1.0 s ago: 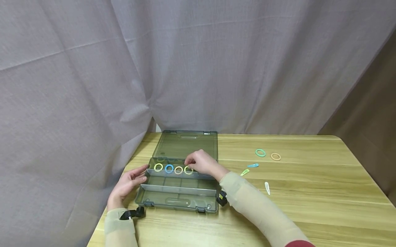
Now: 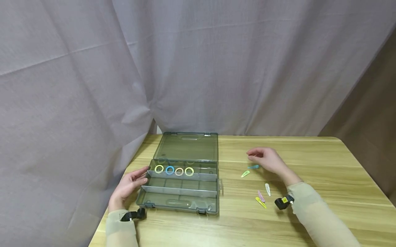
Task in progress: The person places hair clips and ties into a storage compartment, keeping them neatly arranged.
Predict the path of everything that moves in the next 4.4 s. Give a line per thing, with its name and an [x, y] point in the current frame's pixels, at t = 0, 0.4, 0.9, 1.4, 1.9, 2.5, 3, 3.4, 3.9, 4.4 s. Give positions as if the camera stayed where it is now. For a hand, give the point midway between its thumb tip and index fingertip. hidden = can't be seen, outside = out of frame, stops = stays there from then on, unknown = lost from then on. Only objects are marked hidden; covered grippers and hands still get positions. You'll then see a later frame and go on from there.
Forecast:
right hand: [254, 155] [278, 154] [284, 153] [282, 154] [284, 156] [284, 156] [284, 156] [284, 156] [284, 156] [281, 153]

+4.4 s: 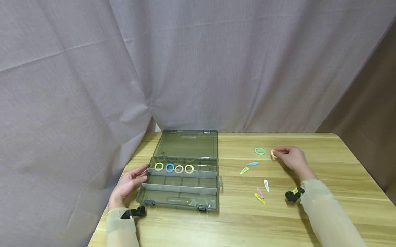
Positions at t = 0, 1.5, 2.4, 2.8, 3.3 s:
orange hair tie: [273, 154] [226, 158] [204, 163] [201, 166] [198, 169]
right hand: [279, 150] [231, 155] [210, 160] [206, 162] [203, 164]

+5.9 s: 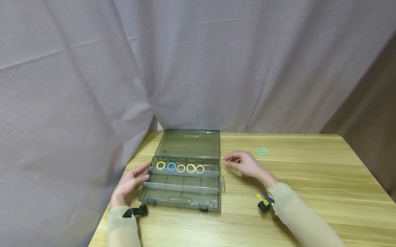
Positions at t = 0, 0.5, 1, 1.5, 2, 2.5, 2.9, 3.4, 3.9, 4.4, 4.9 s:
right hand: [231, 161] [266, 154] [272, 157] [273, 151] stops

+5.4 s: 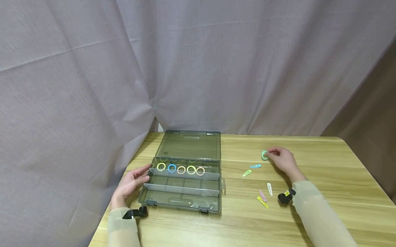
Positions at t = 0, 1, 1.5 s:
green hair tie: [265, 155] [238, 154] [216, 161]
right hand: [272, 152] [245, 151] [222, 157]

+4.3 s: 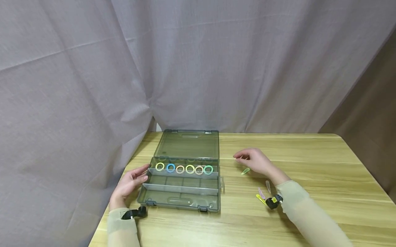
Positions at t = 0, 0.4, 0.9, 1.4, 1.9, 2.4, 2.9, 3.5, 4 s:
white hair clip: [269, 186] [269, 186] [269, 186] [268, 187] [268, 187] [266, 181] [258, 176] [239, 171] [216, 165]
right hand: [241, 158] [258, 165] [269, 180] [271, 184] [271, 183] [267, 176] [260, 172] [243, 169] [222, 163]

